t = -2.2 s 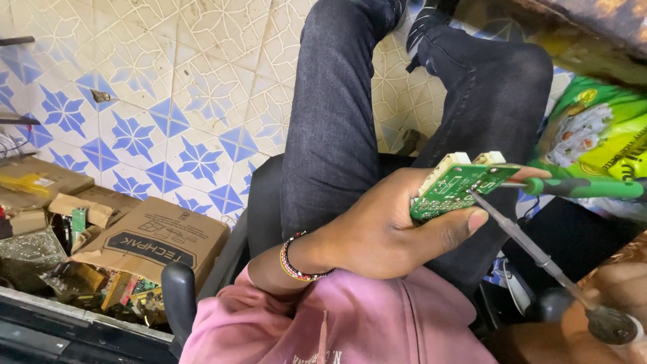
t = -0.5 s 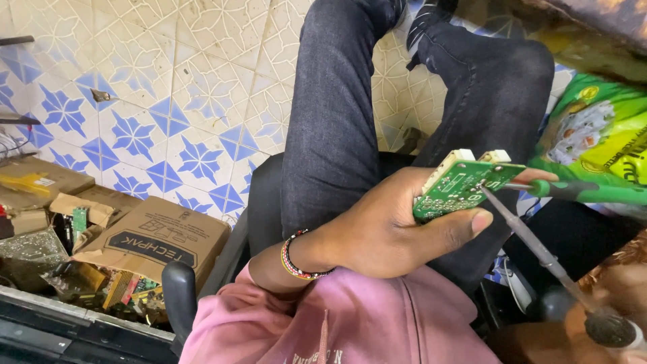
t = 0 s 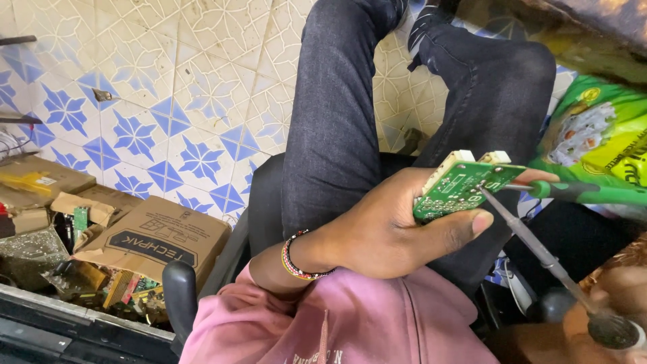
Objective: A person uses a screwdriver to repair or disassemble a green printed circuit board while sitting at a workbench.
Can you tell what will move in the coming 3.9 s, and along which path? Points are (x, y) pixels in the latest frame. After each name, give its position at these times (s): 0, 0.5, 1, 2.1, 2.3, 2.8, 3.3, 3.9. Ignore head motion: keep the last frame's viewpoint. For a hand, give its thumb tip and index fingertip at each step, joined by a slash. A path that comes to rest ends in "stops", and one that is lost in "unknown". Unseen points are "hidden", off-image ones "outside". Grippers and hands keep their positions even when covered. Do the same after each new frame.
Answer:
soldering iron: (574, 288) (573, 290) (573, 289) (574, 289) (580, 288) (548, 285) (551, 288) (547, 292)
right hand: (639, 299)/outside (592, 297)/(598, 276) (633, 300)/outside (641, 313)/outside (625, 283)/outside (607, 291)/outside (625, 289)/outside (614, 280)/(636, 286)

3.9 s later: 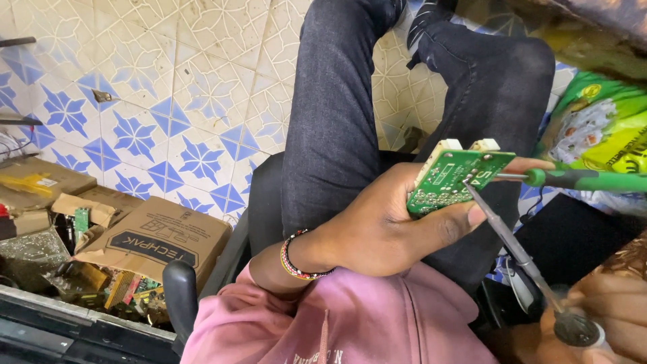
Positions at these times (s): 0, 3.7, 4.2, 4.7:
green circuit board with white connectors: (454, 176) (466, 190) (471, 189) (467, 192)
green-handled screwdriver: (574, 179) (585, 196) (594, 194) (587, 198)
soldering iron: (546, 289) hidden (583, 285) (581, 292)
left hand: (486, 213)/(531, 174) (498, 226)/(542, 189) stops

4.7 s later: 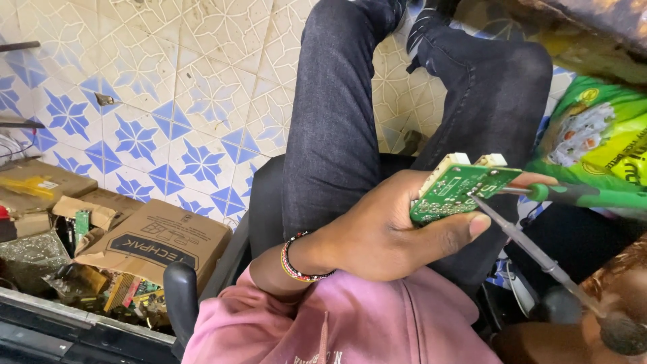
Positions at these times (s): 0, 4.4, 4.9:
green circuit board with white connectors: (460, 190) (447, 187) (447, 184)
soldering iron: (578, 293) (551, 260) (549, 265)
right hand: outside (568, 300)/(571, 288) (556, 333)/(568, 288)

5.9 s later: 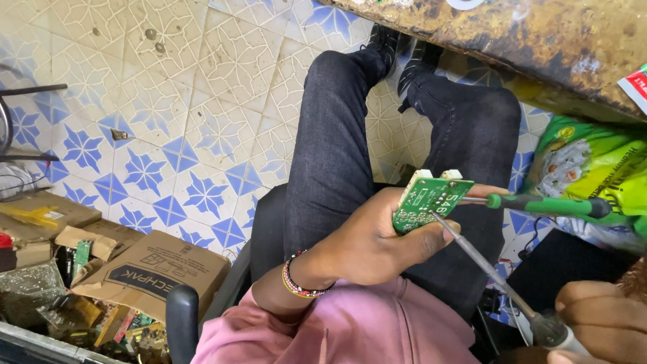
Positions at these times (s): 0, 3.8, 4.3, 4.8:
green circuit board with white connectors: (430, 200) (409, 209) (410, 202) (413, 199)
green-handled screwdriver: (535, 204) (538, 268) (512, 265) (490, 263)
soldering iron: (526, 308) hidden hidden (601, 250)
left hand: (458, 229)/(495, 194) (400, 206)/(489, 187) (347, 182)/(473, 187) (413, 245)/(485, 167)
right hand: (561, 344)/(553, 340) (594, 285)/(607, 301) unknown

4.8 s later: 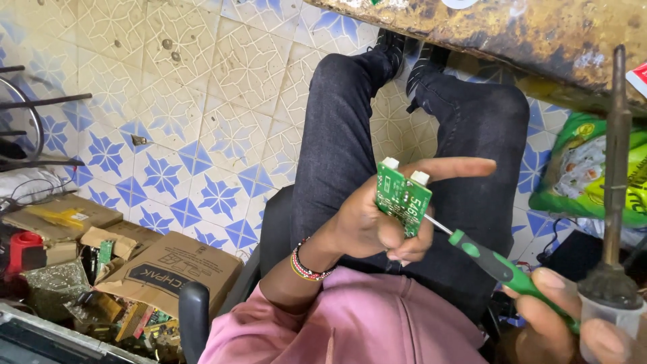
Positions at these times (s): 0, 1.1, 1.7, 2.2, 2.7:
green circuit board with white connectors: (402, 198) (471, 344) (439, 228) (431, 208) (443, 207)
green-handled screwdriver: (495, 265) (570, 289) (543, 267) (519, 222) (525, 227)
soldering iron: (611, 253) (641, 228) (634, 228) hidden hidden
left hand: (397, 243)/(476, 167) (489, 268)/(535, 293) (469, 258)/(502, 242) (447, 234)/(496, 207) (458, 237)/(504, 213)
right hand: (595, 284)/(549, 270) (597, 292)/(582, 270) (585, 275)/(638, 255) unknown

